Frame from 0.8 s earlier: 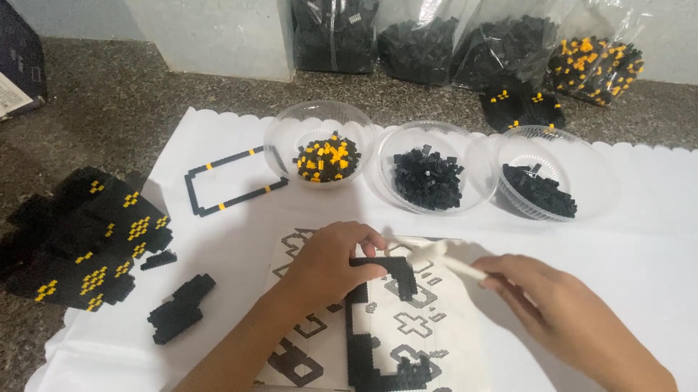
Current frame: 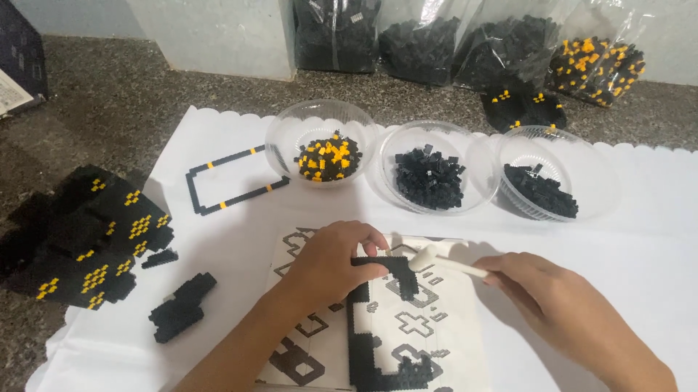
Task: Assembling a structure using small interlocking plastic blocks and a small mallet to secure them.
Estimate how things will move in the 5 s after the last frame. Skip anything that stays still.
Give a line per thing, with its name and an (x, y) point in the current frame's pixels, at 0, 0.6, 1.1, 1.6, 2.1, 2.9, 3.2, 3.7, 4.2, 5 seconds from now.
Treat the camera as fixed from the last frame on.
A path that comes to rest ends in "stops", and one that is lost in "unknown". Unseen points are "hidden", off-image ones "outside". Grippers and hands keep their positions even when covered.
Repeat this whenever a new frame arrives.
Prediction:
small white plastic mallet: (447, 262) (448, 270) (449, 261) (451, 259) (454, 257) (454, 256) (455, 249) (450, 259) (450, 256) (444, 271)

